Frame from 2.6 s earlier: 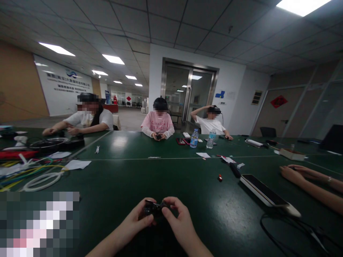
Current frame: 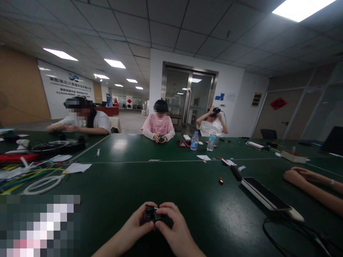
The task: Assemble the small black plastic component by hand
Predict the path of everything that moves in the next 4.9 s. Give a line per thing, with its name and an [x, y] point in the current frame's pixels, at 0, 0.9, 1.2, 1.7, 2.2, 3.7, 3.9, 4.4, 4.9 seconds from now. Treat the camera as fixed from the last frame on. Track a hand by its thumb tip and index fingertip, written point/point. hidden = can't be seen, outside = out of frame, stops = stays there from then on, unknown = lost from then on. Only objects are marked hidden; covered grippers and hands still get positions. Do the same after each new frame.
right hand: [159, 224]/[155, 215] [159, 223]/[156, 214] [160, 224]/[158, 210] [160, 222]/[159, 208] [160, 224]/[156, 214] [158, 226]/[156, 217] stops

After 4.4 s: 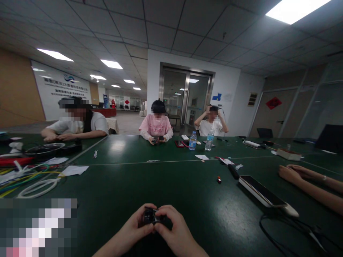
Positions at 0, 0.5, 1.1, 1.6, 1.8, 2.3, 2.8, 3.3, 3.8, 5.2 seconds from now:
tiny dark gray insert piece: [156, 218] [156, 218] [156, 217] [157, 217] [160, 213] [171, 199] [174, 198] [162, 209] [157, 218] [157, 214]
left hand: [154, 226]/[157, 210] [154, 225]/[157, 208] [153, 224]/[157, 208] [153, 225]/[156, 208] [153, 224]/[156, 208] [152, 220]/[154, 206] [152, 219]/[155, 203] [153, 221]/[155, 205] [154, 224]/[156, 209] [154, 220]/[153, 204]
right hand: [158, 226]/[155, 217] [157, 225]/[155, 217] [157, 225]/[155, 217] [158, 224]/[155, 216] [160, 219]/[159, 210] [171, 203]/[171, 197] [176, 198]/[176, 193] [161, 212]/[161, 205] [157, 225]/[154, 215] [162, 221]/[158, 210]

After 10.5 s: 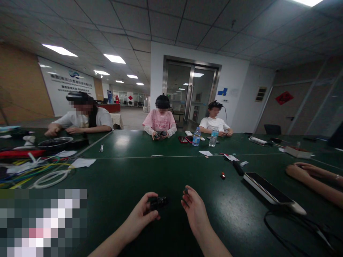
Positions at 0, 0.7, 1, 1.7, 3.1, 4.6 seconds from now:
small black plastic component: [158, 203] [156, 206] [156, 207] [157, 207] [156, 206] [157, 210]
tiny dark gray insert piece: [186, 191] [161, 209] [162, 210] [160, 209] [160, 209] [164, 211]
left hand: [159, 212]/[157, 198] [161, 214]/[160, 200] [160, 214]/[159, 201] [158, 207]/[159, 200] [158, 209]/[159, 198] [160, 218]/[161, 205]
right hand: [188, 189]/[187, 186] [163, 214]/[160, 207] [164, 217]/[160, 209] [163, 216]/[160, 205] [164, 215]/[161, 208] [165, 215]/[164, 209]

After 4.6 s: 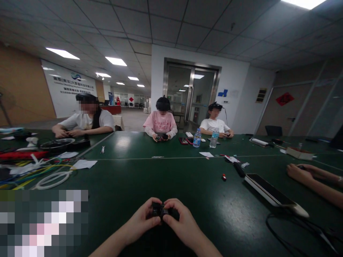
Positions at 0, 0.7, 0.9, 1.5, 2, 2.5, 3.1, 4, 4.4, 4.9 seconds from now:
small black plastic component: [159, 210] [159, 203] [159, 203] [157, 207] [159, 207] [160, 205] [158, 208] stops
tiny dark gray insert piece: [165, 211] [194, 187] [189, 187] [163, 209] [163, 207] [163, 206] [163, 210] stops
left hand: [161, 217]/[163, 205] [158, 213]/[159, 197] [159, 213]/[159, 198] [160, 216]/[161, 202] [160, 214]/[161, 201] [160, 215]/[161, 199] [161, 216]/[162, 204] stops
right hand: [166, 215]/[165, 209] [197, 186]/[194, 185] [192, 187]/[189, 186] [164, 215]/[160, 206] [167, 216]/[164, 199] [167, 212]/[165, 201] [163, 215]/[161, 208] [166, 214]/[164, 208] stops

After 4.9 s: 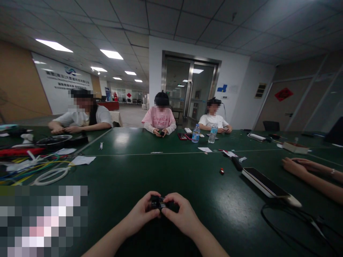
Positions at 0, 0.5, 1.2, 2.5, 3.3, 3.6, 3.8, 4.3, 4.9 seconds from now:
tiny dark gray insert piece: [162, 205] [162, 205] [162, 204] [162, 203] [167, 197] [176, 188] [179, 185] [187, 182] [190, 181]
left hand: [160, 210]/[162, 198] [161, 210]/[162, 198] [162, 211]/[162, 199] [160, 208]/[160, 197] [158, 205]/[160, 193] stops
right hand: [164, 209]/[163, 204] [164, 210]/[163, 204] [164, 210]/[163, 204] [163, 210]/[161, 201] [168, 201]/[167, 195] [175, 191]/[175, 186] [180, 188]/[180, 183] [188, 182]/[188, 179] [191, 181]/[190, 178]

